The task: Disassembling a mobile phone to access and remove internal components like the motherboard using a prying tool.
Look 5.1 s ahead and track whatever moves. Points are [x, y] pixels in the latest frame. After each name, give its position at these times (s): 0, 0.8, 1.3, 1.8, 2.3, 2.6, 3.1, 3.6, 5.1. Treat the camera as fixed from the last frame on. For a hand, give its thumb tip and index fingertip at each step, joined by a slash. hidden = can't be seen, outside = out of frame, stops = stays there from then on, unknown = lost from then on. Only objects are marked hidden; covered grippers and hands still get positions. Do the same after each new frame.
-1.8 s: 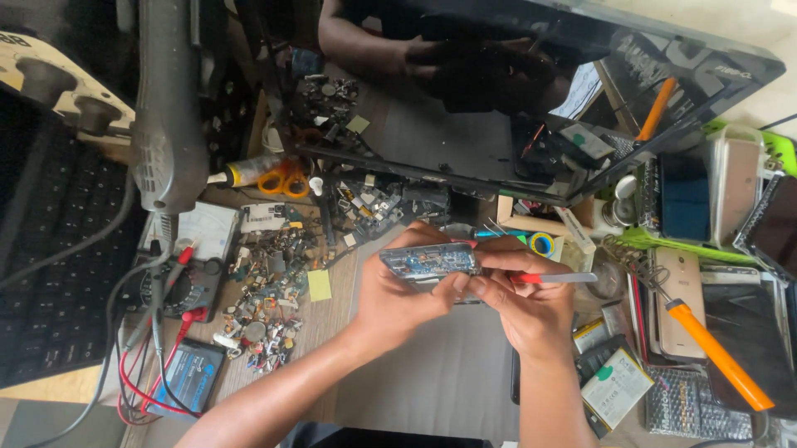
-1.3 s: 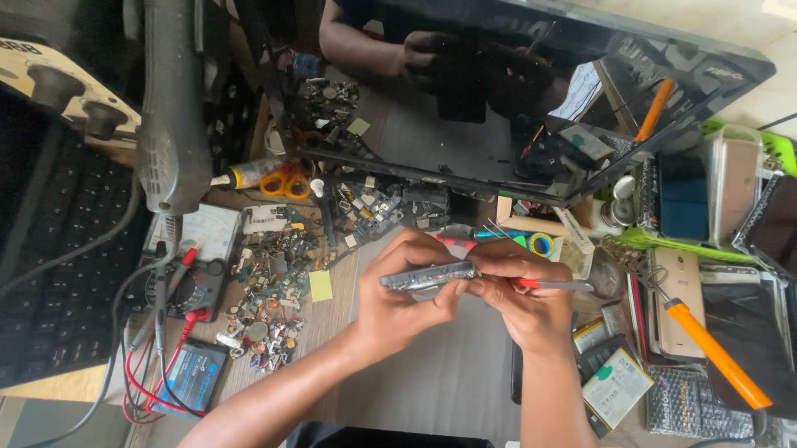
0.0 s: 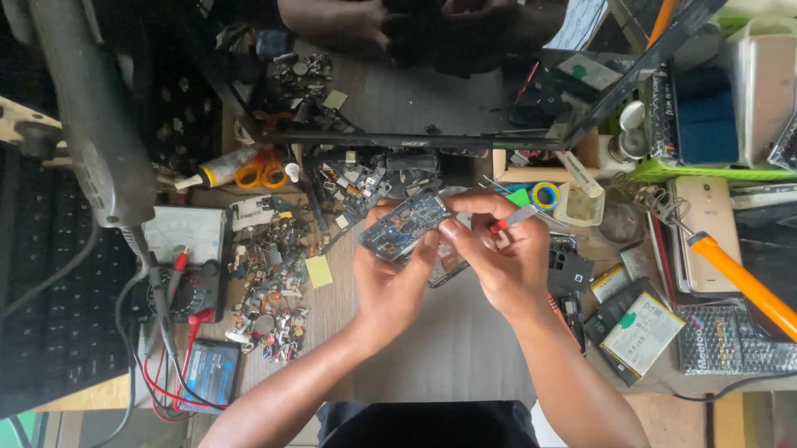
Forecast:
red and silver prying tool: [508, 221] [494, 230] [497, 220] [496, 225] [495, 243] [493, 231] [495, 225] [499, 220] [494, 241]
right hand: [436, 228]/[437, 207] [436, 230]/[434, 205] [442, 224]/[442, 206] [442, 231]/[439, 215] [439, 236]/[440, 216] [445, 227]/[447, 212] [445, 232]/[447, 219] [448, 222]/[445, 214] [448, 224]/[436, 223]

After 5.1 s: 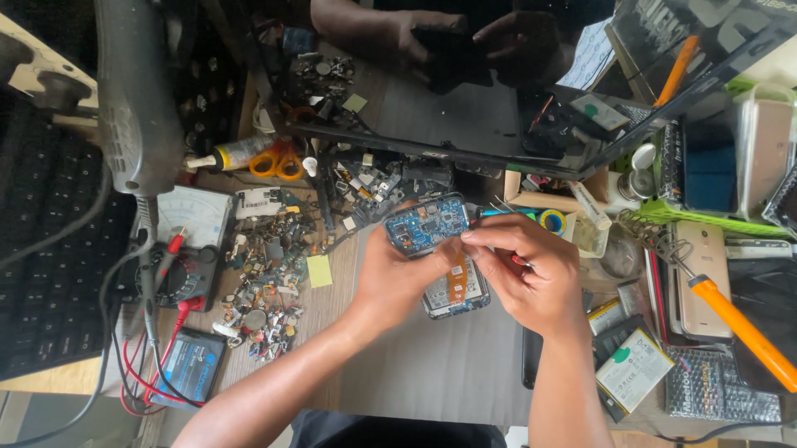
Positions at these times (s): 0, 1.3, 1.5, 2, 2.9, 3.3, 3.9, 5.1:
opened phone with blue motherboard: [438, 253] [440, 292] [440, 292] [438, 274] [433, 262] [435, 264] [442, 284] [431, 254]
red and silver prying tool: [521, 260] [566, 279] [565, 279] [552, 263] [543, 263] [552, 256] [542, 258] [526, 256]
left hand: [454, 249]/[449, 229] [473, 278]/[463, 267] [474, 277]/[464, 265] [466, 267]/[461, 254] [458, 261]/[450, 250] [461, 262]/[449, 253] [462, 276]/[462, 263] [448, 250]/[430, 242]
right hand: [474, 238]/[463, 236] [481, 274]/[486, 262] [481, 274]/[484, 262] [471, 268]/[474, 249] [468, 256]/[472, 240] [469, 262]/[472, 246] [469, 266]/[468, 248] [461, 254]/[464, 240]

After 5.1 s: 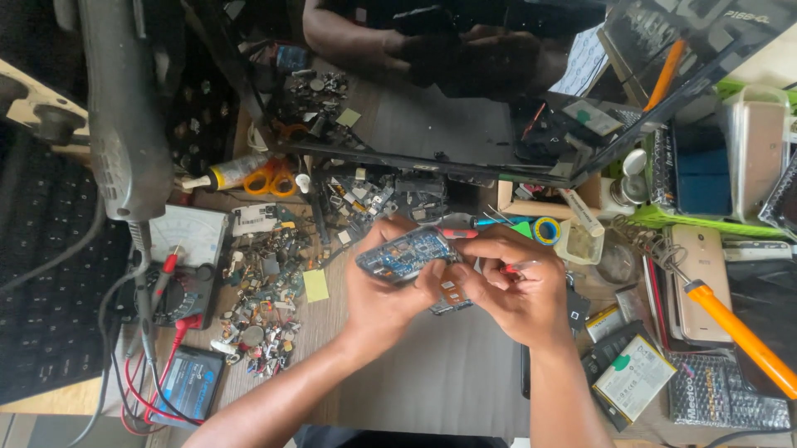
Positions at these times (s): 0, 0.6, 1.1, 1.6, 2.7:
opened phone with blue motherboard: [421, 266] [415, 275] [417, 296] [415, 302] [404, 273]
red and silver prying tool: [514, 266] [515, 269] [524, 280] [525, 281] [558, 258]
left hand: [437, 261]/[420, 254] [447, 272]/[426, 263] [451, 290]/[435, 276] [453, 286]/[437, 275] [451, 265]/[451, 239]
right hand: [450, 265]/[452, 252] [449, 273]/[446, 266] [455, 277]/[452, 267] [458, 279]/[452, 265] [586, 255]/[535, 251]

